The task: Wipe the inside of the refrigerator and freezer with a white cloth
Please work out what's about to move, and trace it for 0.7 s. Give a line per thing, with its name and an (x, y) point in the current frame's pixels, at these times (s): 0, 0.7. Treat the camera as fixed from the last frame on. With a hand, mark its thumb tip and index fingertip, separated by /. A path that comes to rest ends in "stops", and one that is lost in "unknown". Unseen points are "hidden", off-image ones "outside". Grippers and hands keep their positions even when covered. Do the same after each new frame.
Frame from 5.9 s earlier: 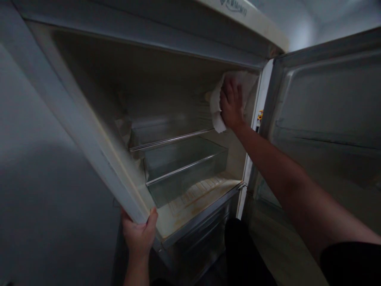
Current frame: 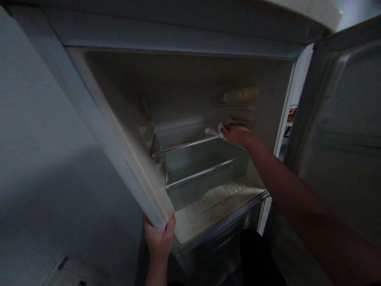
white cloth: (217, 131) (183, 140)
right hand: (222, 128)/(223, 129) (197, 146)/(192, 138)

